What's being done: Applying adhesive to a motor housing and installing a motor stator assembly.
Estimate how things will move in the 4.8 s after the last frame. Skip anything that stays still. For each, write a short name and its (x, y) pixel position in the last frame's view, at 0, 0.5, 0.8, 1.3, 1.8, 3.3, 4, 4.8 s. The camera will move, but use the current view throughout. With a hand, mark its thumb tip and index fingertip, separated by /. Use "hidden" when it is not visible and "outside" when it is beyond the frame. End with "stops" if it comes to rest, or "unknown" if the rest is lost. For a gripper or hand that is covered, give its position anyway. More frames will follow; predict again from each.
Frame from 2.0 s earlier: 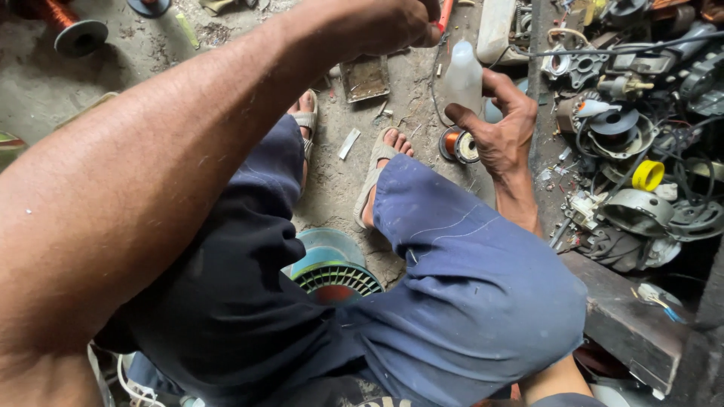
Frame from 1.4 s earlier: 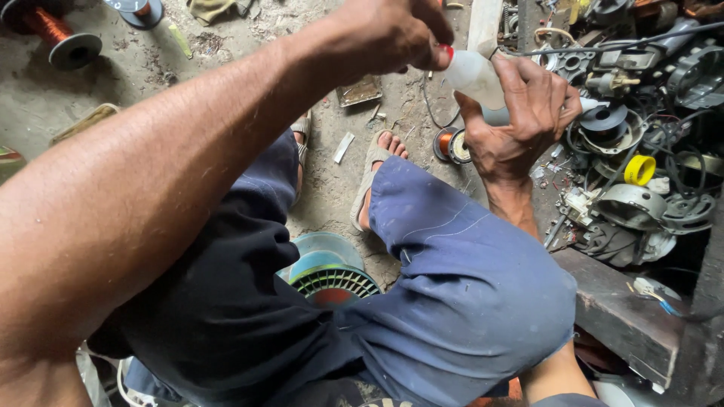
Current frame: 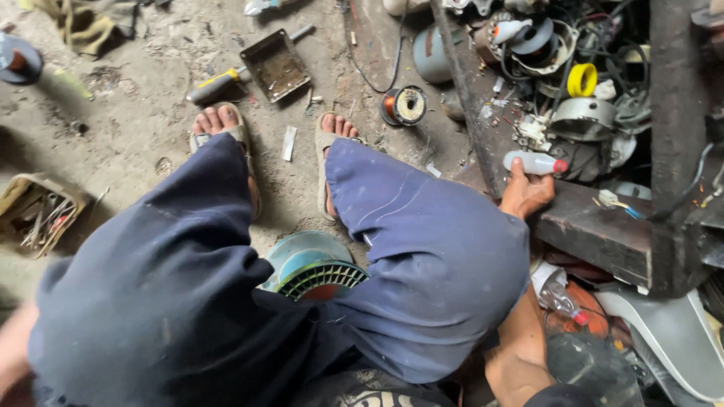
white plastic strip: (290, 142) (290, 142) (290, 142) (297, 137) (310, 129) (298, 132) (292, 124) (306, 52)
square metal tray: (276, 66) (276, 66) (276, 66) (276, 66) (276, 66) (276, 66) (276, 66) (279, 81)
left hand: (270, 184)/(269, 98) (170, 239)/(160, 180) (178, 150)/(185, 153) (292, 138)/(293, 141) (297, 125)/(299, 126) (287, 124)/(285, 122) (281, 126)/(282, 122) (265, 97)/(264, 96)
right hand: (515, 157)/(534, 162) (384, 143)/(388, 129) (298, 151)/(289, 129) (301, 134)/(297, 130) (303, 119)/(300, 111) (297, 127)/(293, 119) (294, 128)/(289, 117) (309, 62)/(313, 53)

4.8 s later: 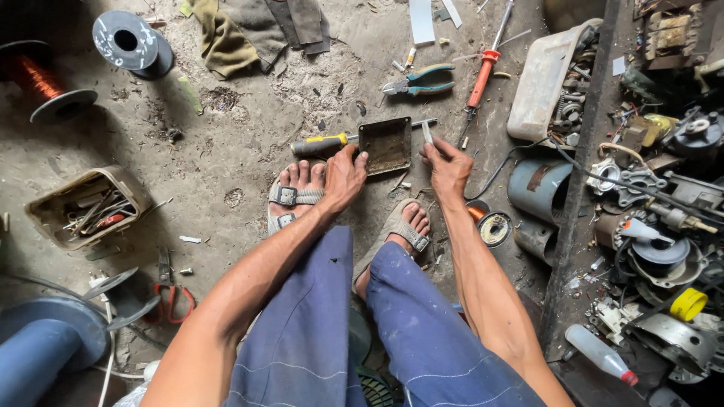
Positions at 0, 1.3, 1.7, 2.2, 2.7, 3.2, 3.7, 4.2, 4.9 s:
white plastic strip: (428, 133) outside outside outside outside outside outside outside outside
square metal tray: (385, 146) (561, 293) outside outside outside outside outside outside outside
left hand: (363, 154)/(361, 149) (483, 308)/(499, 231) outside outside outside outside outside outside outside
right hand: (426, 144)/(433, 135) (679, 339)/(723, 294) outside outside outside outside outside outside outside

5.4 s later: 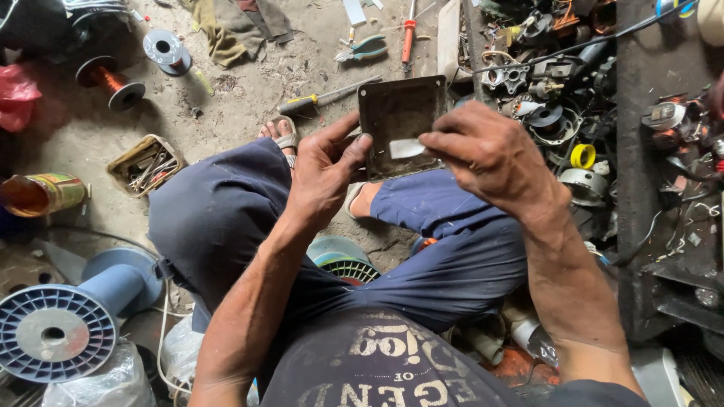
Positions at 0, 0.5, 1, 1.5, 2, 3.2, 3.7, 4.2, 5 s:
white plastic strip: (407, 148) (402, 157) (434, 138) (424, 147) (423, 145) (417, 150) (426, 151) (402, 160) (424, 138)
right hand: (435, 143)/(425, 140) (434, 155)/(419, 149) (466, 139)/(449, 131) (453, 148)/(440, 138) (452, 146)/(440, 136) (448, 149)/(436, 145) (450, 144)/(445, 150) (431, 151)/(428, 158) (447, 134)/(444, 137)

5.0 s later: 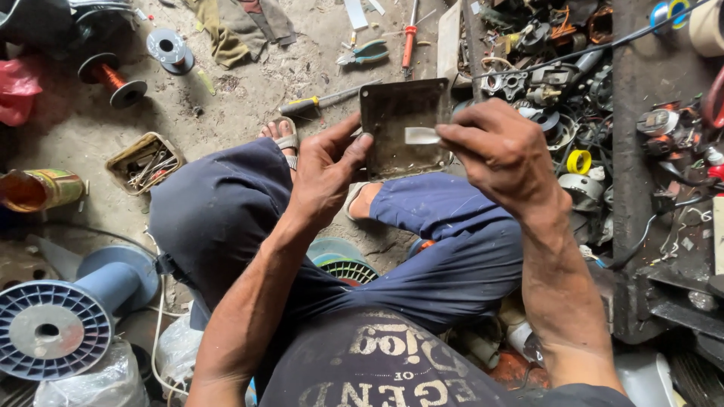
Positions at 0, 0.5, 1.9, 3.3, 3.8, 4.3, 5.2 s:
white plastic strip: (422, 136) (430, 139) (396, 150) (387, 153) (435, 143) (482, 144) (429, 177)
square metal tray: (405, 128) (405, 127) (402, 126) (390, 117) (394, 118) (399, 119) (412, 144)
left hand: (371, 136)/(372, 107) (369, 135)/(371, 106) (373, 136)/(374, 104) (359, 128)/(355, 98) (362, 135)/(361, 99) (363, 134)/(364, 99) (370, 141)/(368, 101)
right hand: (445, 132)/(441, 135) (459, 133)/(453, 136) (418, 140)/(417, 146) (402, 154)/(404, 153) (465, 136)/(457, 140) (527, 148)/(515, 142) (456, 131)/(452, 114)

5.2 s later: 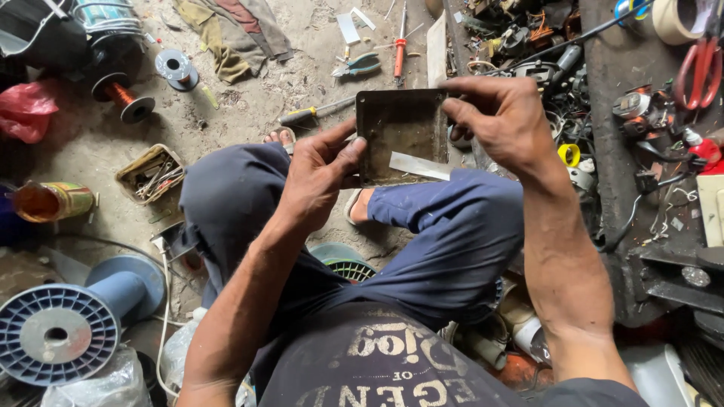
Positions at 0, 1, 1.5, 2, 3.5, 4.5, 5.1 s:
white plastic strip: (420, 166) (396, 181) (401, 178) (397, 186) (413, 184) hidden (403, 185)
square metal tray: (403, 136) (383, 158) (387, 156) (385, 161) (396, 160) stops
motor stator with copper coils: (645, 112) (645, 112) (645, 112) (645, 112) (661, 108) (376, 162) (357, 191)
left hand: (364, 136)/(361, 100) (353, 131)/(349, 126) (345, 126)/(345, 119) (349, 140)/(354, 125) (327, 124)/(324, 106) (369, 221)/(356, 146) (335, 212)/(328, 192)
right hand: (446, 125)/(442, 109) (415, 135)/(407, 119) (418, 128)/(412, 111) (418, 133)/(410, 127) (616, 142)/(648, 129) (400, 170)/(352, 159) (411, 200)/(422, 176)

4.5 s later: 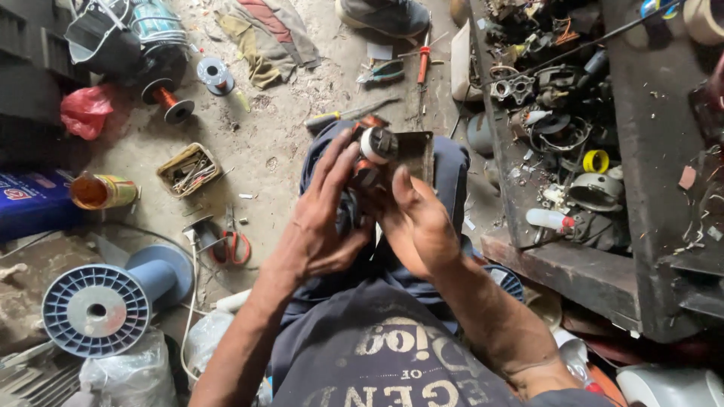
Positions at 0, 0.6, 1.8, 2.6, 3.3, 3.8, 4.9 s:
white plastic strip: hidden (412, 184) (415, 175) (398, 176) (399, 188) (430, 176) (445, 178)
motor stator with copper coils: (370, 156) (359, 187) (353, 194) (364, 199) (362, 200) (376, 195) (393, 194)
left hand: (373, 217)/(359, 143) (342, 209)/(337, 190) (340, 193)/(339, 186) (337, 196)/(351, 193) (336, 199)/(347, 197) (359, 194)/(362, 190) (375, 195)/(378, 193)
right hand: (401, 166)/(356, 156) (420, 199)/(431, 175) (435, 179)/(433, 181) (420, 175)/(417, 181) (418, 181)/(414, 182) (452, 177)/(453, 175) (470, 185)/(471, 179)

